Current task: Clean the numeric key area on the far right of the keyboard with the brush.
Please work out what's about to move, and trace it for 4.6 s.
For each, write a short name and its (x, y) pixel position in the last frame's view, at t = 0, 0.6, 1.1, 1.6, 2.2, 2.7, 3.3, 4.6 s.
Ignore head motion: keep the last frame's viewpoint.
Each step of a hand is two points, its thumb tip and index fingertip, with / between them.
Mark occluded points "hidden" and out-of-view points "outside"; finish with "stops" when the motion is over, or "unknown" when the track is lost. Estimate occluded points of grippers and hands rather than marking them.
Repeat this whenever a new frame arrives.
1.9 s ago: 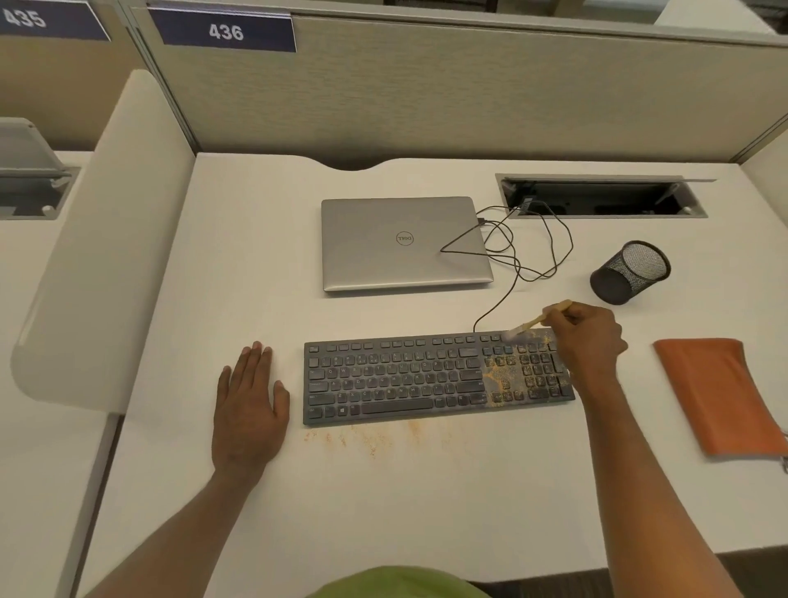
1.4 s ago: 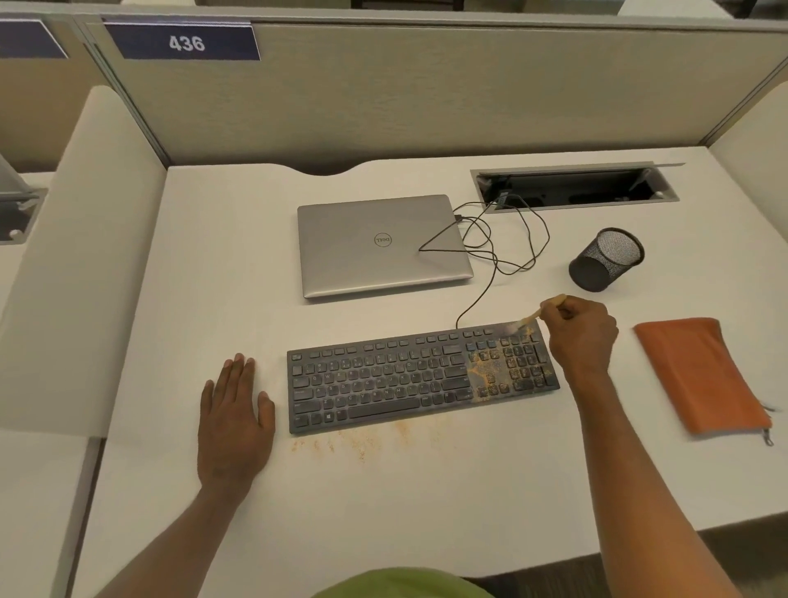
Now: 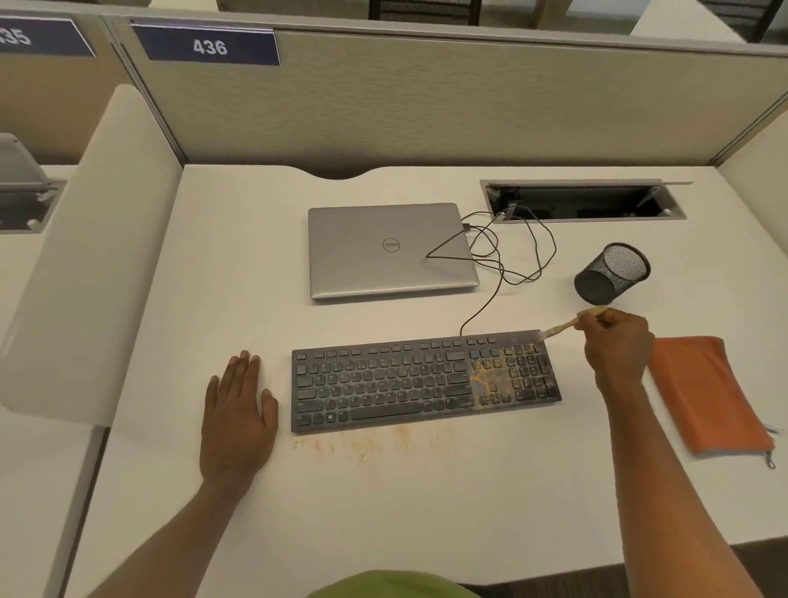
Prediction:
small wooden-handled brush: (571, 323) (579, 327) (577, 323) (573, 335) (565, 345) (558, 334) (554, 341) (562, 333)
right hand: (585, 313)/(577, 318) (595, 321)/(589, 327) (597, 323)/(587, 324) (588, 332)/(581, 336) (577, 335)/(568, 341) (571, 323)/(564, 329) (566, 329)/(558, 334) (575, 329)/(568, 327)

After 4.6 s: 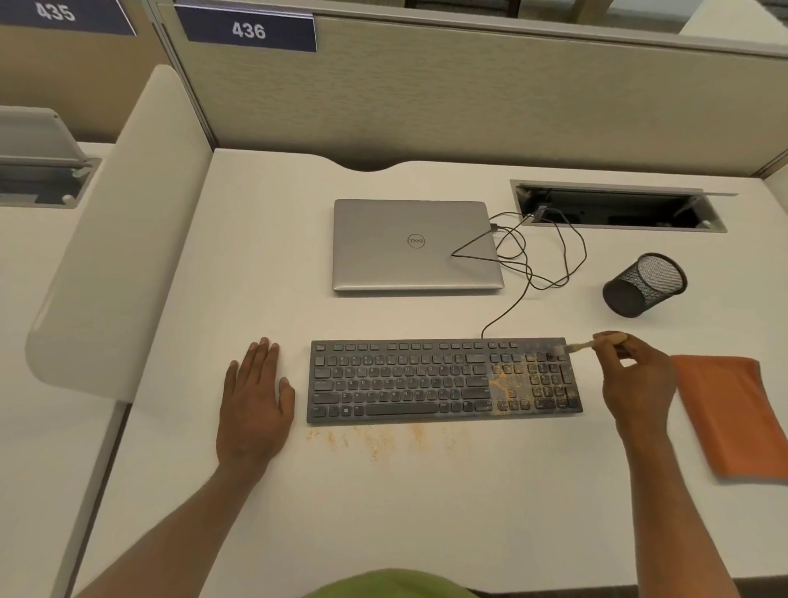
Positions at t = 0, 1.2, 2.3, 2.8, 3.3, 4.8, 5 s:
small wooden-handled brush: (590, 344) (588, 341) (600, 347) (601, 348) (604, 366) (596, 349) (599, 359)
right hand: (605, 341)/(597, 338) (606, 337)/(596, 335) (614, 342)/(605, 341) (616, 347)/(607, 342) (621, 362)/(610, 358) (612, 347)/(604, 344) (611, 351)/(604, 349)

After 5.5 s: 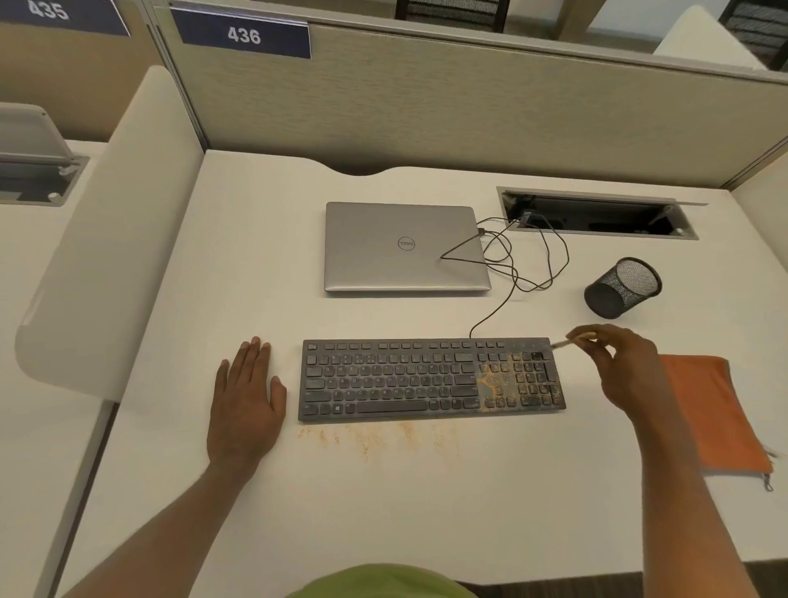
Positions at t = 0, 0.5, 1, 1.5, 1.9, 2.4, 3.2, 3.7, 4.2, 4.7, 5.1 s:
small wooden-handled brush: (568, 342) (583, 340) (592, 361) (596, 368) (600, 363) (596, 374) (597, 378) (595, 368) (590, 366) stops
right hand: (581, 342)/(572, 339) (600, 340)/(590, 337) (607, 360)/(596, 358) (611, 360)/(600, 360) (615, 360)/(606, 357) (610, 368)/(602, 365) (609, 371)/(601, 369) (613, 365)/(604, 362) (605, 364)/(596, 359) stops

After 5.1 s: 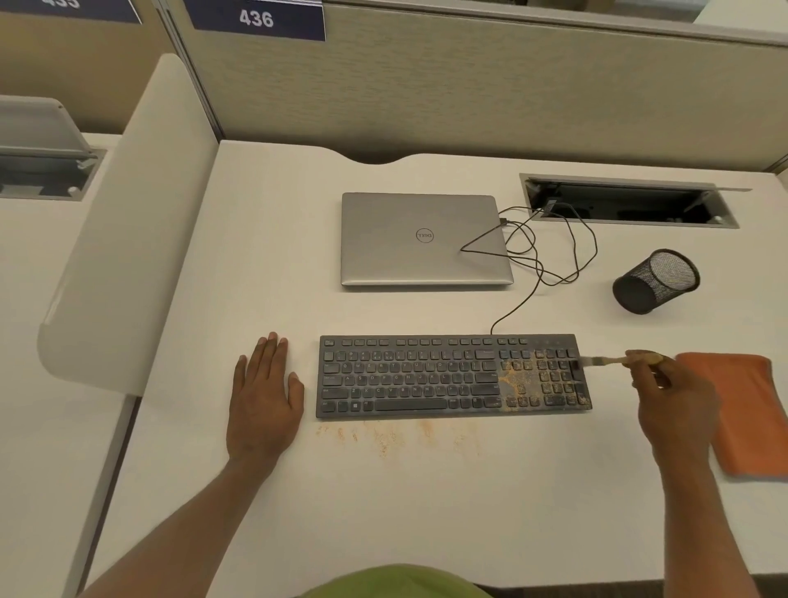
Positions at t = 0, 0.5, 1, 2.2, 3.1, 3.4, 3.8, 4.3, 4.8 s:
small wooden-handled brush: (619, 360) (616, 371) (620, 385) (612, 369) (616, 382) (622, 377) (617, 362) (606, 360) (578, 354)
right hand: (638, 361)/(630, 355) (631, 367)/(624, 363) (631, 375)/(626, 374) (626, 365)/(618, 362) (631, 375)/(622, 373) (641, 377)/(630, 370) (636, 362)/(626, 353) (620, 352)/(612, 353) (592, 351)/(581, 354)

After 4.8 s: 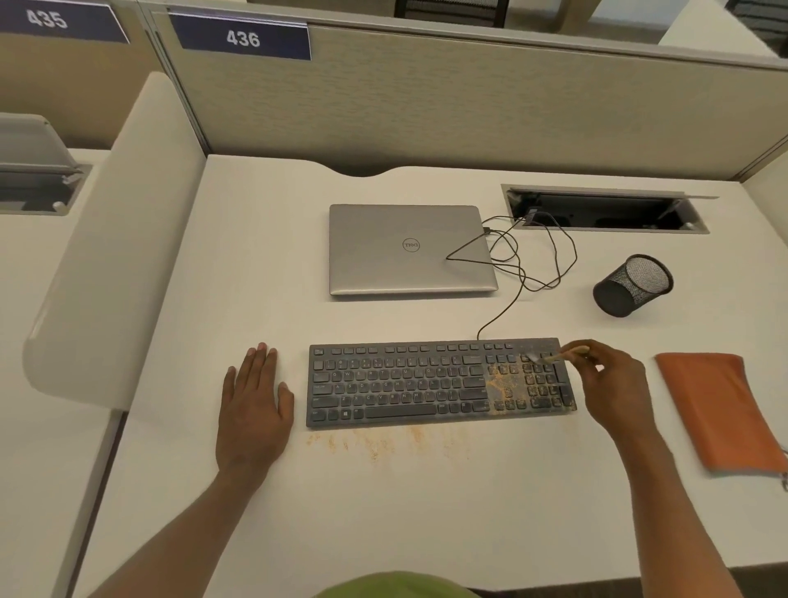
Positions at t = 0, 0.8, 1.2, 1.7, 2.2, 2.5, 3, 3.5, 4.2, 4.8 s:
small wooden-handled brush: (560, 356) (559, 347) (565, 351) (562, 356) (561, 364) (560, 352) (563, 363) (567, 367) (544, 345) (543, 359)
right hand: (574, 353)/(563, 356) (574, 348)/(563, 347) (579, 349)/(570, 348) (574, 355)/(568, 354) (576, 360)/(564, 363) (573, 352)/(563, 352) (575, 360)/(565, 362) (578, 361)/(569, 364) (561, 346)/(545, 343) (557, 360)/(541, 360)

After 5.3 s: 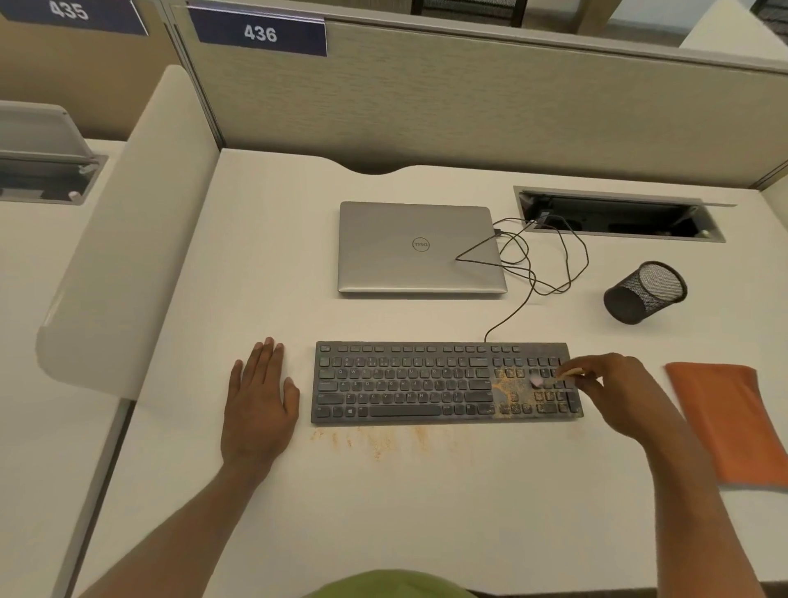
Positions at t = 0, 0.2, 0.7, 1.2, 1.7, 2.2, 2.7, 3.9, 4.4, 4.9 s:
small wooden-handled brush: (558, 376) (566, 362) (570, 359) (578, 367) (579, 380) (539, 356) (537, 359) (558, 382) (525, 361) (525, 360)
right hand: (573, 377)/(558, 375) (582, 362)/(570, 359) (586, 362)/(574, 356) (591, 370)/(580, 365) (592, 384)/(578, 382) (550, 358)/(535, 351) (555, 363)/(539, 353) (557, 387)/(548, 381) (543, 358)/(536, 361) (545, 357)/(537, 359)

